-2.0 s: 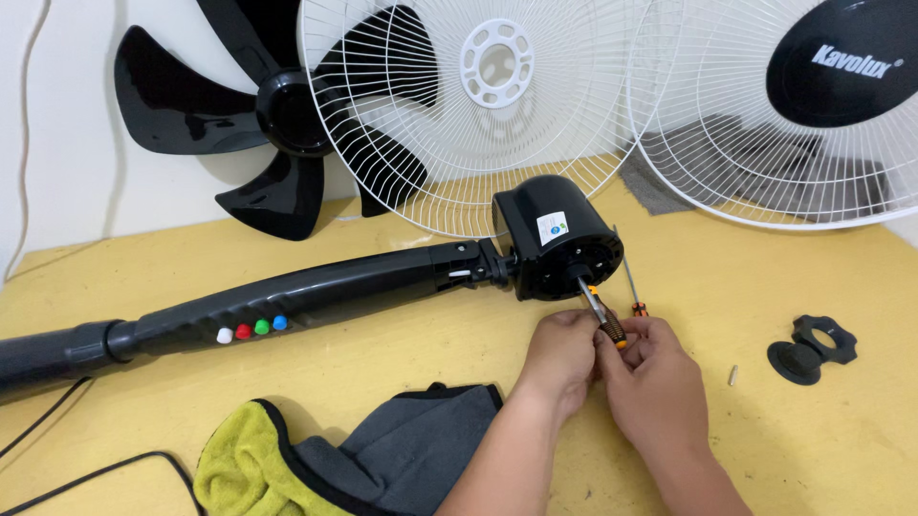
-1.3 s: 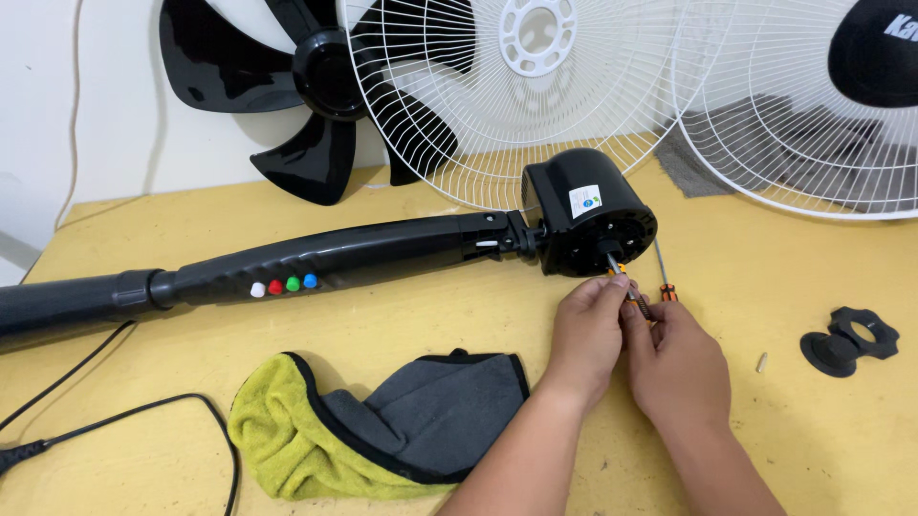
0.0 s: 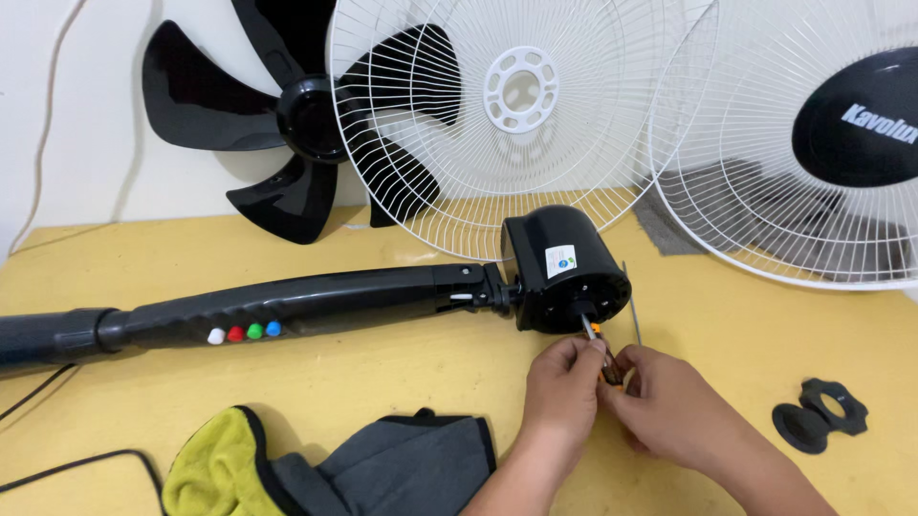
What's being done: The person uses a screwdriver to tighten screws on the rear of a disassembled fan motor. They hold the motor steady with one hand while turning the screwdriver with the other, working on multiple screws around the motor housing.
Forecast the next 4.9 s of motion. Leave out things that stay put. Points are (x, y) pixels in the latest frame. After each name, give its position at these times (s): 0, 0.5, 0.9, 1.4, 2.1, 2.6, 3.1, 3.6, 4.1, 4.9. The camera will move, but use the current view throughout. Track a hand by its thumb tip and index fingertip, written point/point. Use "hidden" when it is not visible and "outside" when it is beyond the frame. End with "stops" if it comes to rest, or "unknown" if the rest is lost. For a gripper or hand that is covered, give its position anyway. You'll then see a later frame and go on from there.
left hand: (597, 342)/(607, 363) (596, 340)/(602, 354) (590, 342)/(604, 349) (589, 342)/(603, 348) (582, 345)/(602, 347) (580, 343)/(602, 351) (583, 343)/(606, 351) (585, 341)/(606, 349) (586, 343)/(608, 352) (577, 341)/(600, 350)
right hand: (597, 379)/(618, 397) (599, 375)/(604, 397) (603, 362)/(606, 386) (606, 355)/(600, 385) (604, 358)/(601, 388) (600, 363)/(595, 400) (599, 364)/(598, 403) (600, 363)/(597, 401) (604, 364)/(604, 395) (594, 366)/(601, 386)

